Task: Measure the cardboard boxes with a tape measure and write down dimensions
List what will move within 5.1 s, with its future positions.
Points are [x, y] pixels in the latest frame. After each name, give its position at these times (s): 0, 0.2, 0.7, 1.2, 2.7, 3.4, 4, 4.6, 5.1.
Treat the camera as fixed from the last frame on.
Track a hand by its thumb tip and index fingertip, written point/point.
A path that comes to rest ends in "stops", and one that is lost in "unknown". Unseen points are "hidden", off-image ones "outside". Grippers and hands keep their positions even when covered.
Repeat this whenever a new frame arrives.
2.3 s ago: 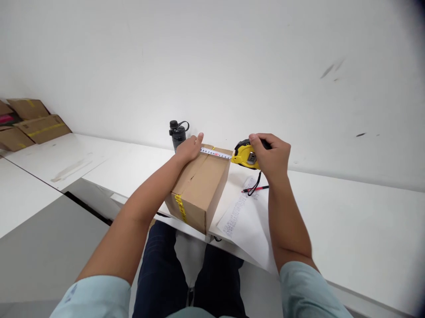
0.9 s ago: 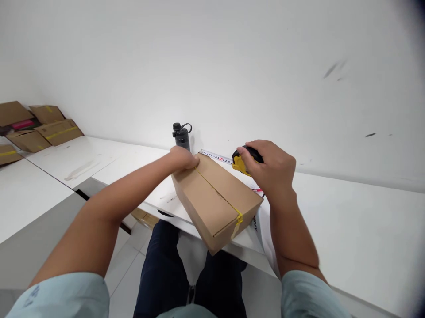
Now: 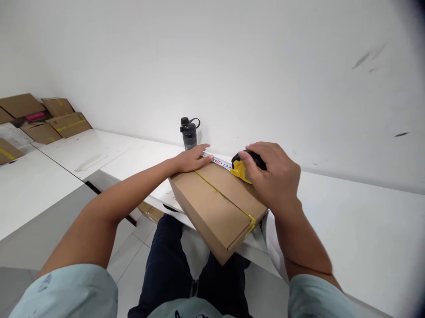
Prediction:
cardboard box with yellow tape: [218, 208] [218, 208] [213, 207] [203, 204] [191, 192] stops
yellow and black tape measure: [246, 166] [245, 167] [240, 171] [236, 169] [252, 173] [254, 174] [255, 174] [253, 174] [244, 172]
left hand: [213, 156]/[209, 146] [218, 165]/[211, 158] [214, 164]/[200, 162] [200, 163]/[185, 164] [181, 154]/[178, 156] [181, 149]/[178, 149] [181, 149]/[177, 154] [185, 153]/[177, 156] [184, 152]/[177, 156]
right hand: [244, 151]/[244, 152] [243, 154]/[243, 153] [237, 158]/[236, 157] [233, 153]/[232, 157] [252, 154]/[249, 156] [253, 154]/[251, 150] [253, 153]/[252, 149] [252, 154]/[247, 161] [245, 154]/[241, 161]

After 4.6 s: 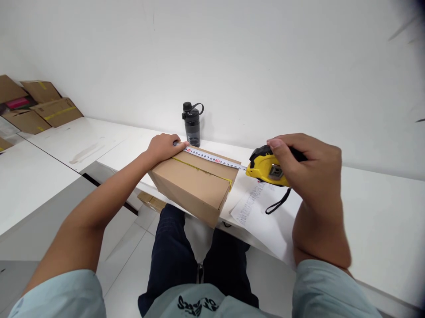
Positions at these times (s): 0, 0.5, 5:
cardboard box with yellow tape: [195, 182] [195, 184] [198, 199]
yellow and black tape measure: [271, 166] [259, 164] hidden
left hand: [188, 143]/[179, 146] [187, 141]/[179, 146] [146, 158]/[157, 163]
right hand: [272, 142]/[264, 151] [263, 143]/[256, 151] unknown

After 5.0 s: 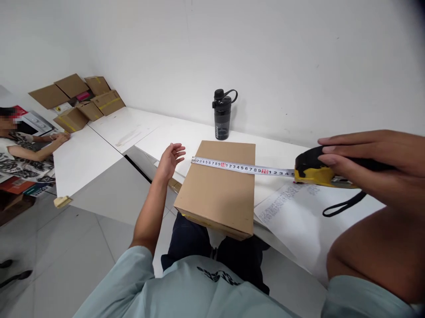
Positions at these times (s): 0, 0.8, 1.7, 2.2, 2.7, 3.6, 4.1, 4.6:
cardboard box with yellow tape: [219, 185] [230, 165] [236, 159] stops
yellow and black tape measure: hidden [324, 157] [343, 157] [311, 147] [308, 144] [281, 143] [296, 145] [292, 147]
left hand: [175, 142]/[184, 147] [217, 156]/[202, 133] [223, 146]/[217, 132] [222, 146]/[215, 131] [221, 145]/[212, 131] [222, 147]/[219, 133] stops

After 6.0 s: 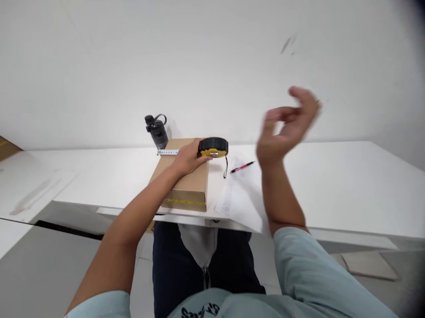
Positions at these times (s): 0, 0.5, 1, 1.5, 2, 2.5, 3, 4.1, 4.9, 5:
yellow and black tape measure: [213, 148] [217, 146] [213, 144] [210, 143] [199, 138] stops
red and black pen: [242, 167] [242, 167] [219, 162] [230, 155] [237, 167] [230, 169] [231, 168] stops
left hand: [211, 157]/[207, 143] [213, 157]/[209, 144] [211, 156]/[206, 143] [208, 152]/[202, 143] [199, 147]/[192, 140] stops
right hand: [264, 117]/[279, 90] [254, 166]/[253, 158] [229, 159]/[228, 157] [236, 156]/[235, 155] [227, 159]/[229, 168] [222, 165]/[230, 173] [222, 166]/[230, 173] stops

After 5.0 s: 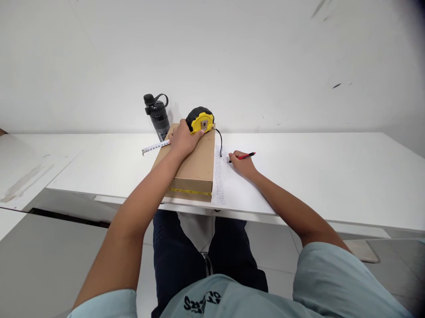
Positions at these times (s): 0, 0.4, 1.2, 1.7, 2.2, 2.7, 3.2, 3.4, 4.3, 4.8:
yellow and black tape measure: [201, 120] [200, 121] [200, 121] [201, 121] [199, 123] [200, 126] [214, 125] [214, 125] [229, 144] [223, 139]
red and black pen: [243, 156] [244, 157] [244, 156] [244, 155] [242, 158] [237, 159] [234, 152] [233, 151] hidden hidden
left hand: [202, 131]/[191, 125] [201, 131]/[191, 126] [201, 131]/[190, 126] [201, 132]/[191, 127] [202, 132]/[190, 129] [201, 135]/[191, 132] [213, 136]/[207, 122] [213, 135]/[206, 125] [224, 154]/[222, 141] [201, 123]/[207, 135]
right hand: [228, 154]/[236, 161] [229, 152]/[234, 161] [230, 152]/[235, 160] [231, 153]/[237, 160] [230, 154]/[235, 162] [241, 156]/[237, 152] [235, 155]/[237, 146] [233, 156]/[236, 146] [229, 168]/[239, 139] [222, 142]/[229, 128]

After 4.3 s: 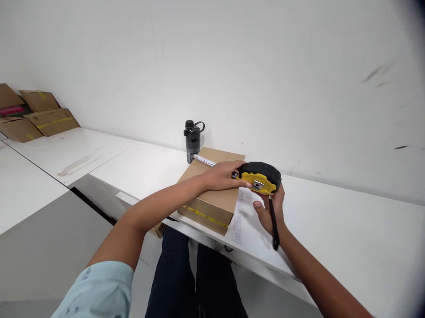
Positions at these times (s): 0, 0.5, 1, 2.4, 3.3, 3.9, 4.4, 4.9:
cardboard box with yellow tape: [212, 193] [212, 193] [214, 193] [212, 190] [211, 190] [205, 185] [201, 183] [212, 188]
yellow and black tape measure: [259, 178] [253, 171] [261, 163] [263, 158] [289, 158] [289, 161] [295, 169] [249, 163]
left hand: [252, 187]/[251, 173] [235, 151]/[237, 164] [204, 151]/[207, 151] [209, 143]/[205, 146] [241, 165]/[228, 152] unknown
right hand: [254, 202]/[270, 176] [252, 174]/[262, 162] [267, 152]/[266, 147] [270, 149]/[268, 141] [287, 150]/[296, 139] [286, 151]/[294, 144] [304, 165]/[311, 142] [257, 160]/[258, 146]

